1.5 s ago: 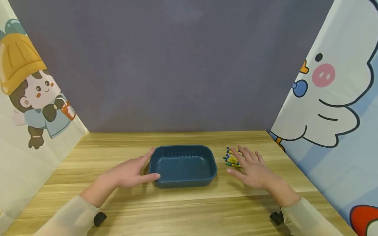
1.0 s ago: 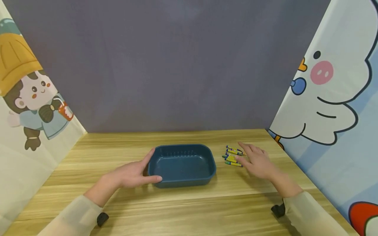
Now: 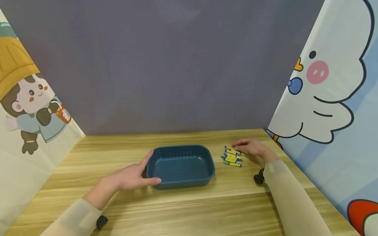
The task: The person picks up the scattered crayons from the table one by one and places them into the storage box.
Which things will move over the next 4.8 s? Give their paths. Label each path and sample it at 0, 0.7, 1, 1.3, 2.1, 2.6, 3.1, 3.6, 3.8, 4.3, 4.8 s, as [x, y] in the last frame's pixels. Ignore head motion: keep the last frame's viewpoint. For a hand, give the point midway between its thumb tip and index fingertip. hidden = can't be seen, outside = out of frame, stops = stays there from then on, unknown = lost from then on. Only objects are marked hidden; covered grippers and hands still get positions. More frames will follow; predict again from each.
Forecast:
dark blue crayon with yellow wrapper: [232, 149] [234, 148] [232, 145] [223, 140] [179, 151] [165, 160] [165, 165] stops
right hand: [236, 148] [237, 148] [235, 145] [226, 141] [180, 152] [166, 161] [166, 166] [166, 164] [166, 164] [164, 156] [204, 138]

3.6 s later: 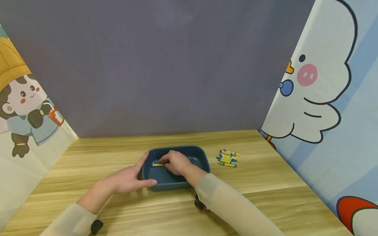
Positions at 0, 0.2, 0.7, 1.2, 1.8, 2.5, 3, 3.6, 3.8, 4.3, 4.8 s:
yellow crayon with yellow wrapper: [232, 153] [232, 153] [232, 153] [232, 153] [232, 153] [232, 152] [226, 145] [198, 145] [188, 150] [169, 160] [159, 163]
right hand: [162, 165] [161, 165] [160, 158] [199, 139] [233, 151] [237, 153] [229, 145] [201, 146] [192, 151] [171, 161] [160, 164]

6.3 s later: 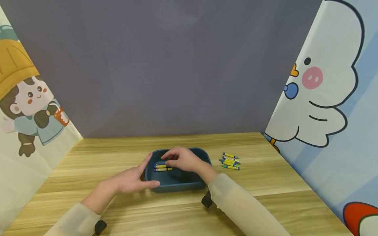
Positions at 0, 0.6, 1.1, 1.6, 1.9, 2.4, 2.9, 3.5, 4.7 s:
teal crayon with yellow wrapper: [231, 156] [231, 156] [231, 156] [231, 155] [231, 155] [222, 147] [199, 150] [178, 162] [163, 174]
right hand: [165, 162] [214, 146] [233, 154] [233, 156] [233, 155] [225, 148] [202, 151] [180, 163] [164, 175]

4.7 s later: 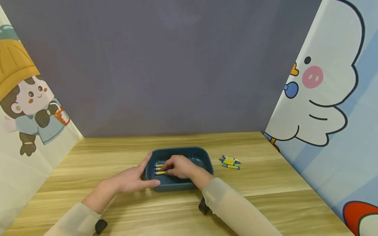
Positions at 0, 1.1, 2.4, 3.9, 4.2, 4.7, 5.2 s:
lime crayon with yellow wrapper: [230, 159] [230, 159] [231, 157] [201, 151] [186, 158] [164, 170] [163, 176]
right hand: [164, 174] [162, 165] [233, 157] [204, 153] [188, 160] [167, 171] [164, 178]

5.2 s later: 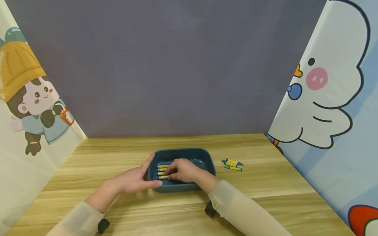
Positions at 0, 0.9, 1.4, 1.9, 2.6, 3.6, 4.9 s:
blue crayon with yellow wrapper: [235, 162] [235, 162] [235, 162] [235, 162] [235, 161] [226, 153] [184, 166]
right hand: [167, 179] [167, 178] [172, 164] [214, 152] [238, 161] [230, 153] [186, 167]

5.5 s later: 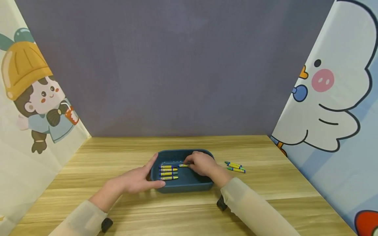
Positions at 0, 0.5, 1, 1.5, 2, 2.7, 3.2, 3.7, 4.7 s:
green crayon with yellow wrapper: [233, 165] [233, 165] [233, 165] [235, 162] [231, 156] [195, 156] [185, 165] [186, 169] [187, 168]
right hand: [188, 167] [190, 154] [229, 158] [238, 163] [234, 157] [199, 157] [188, 166] [188, 170] [207, 152]

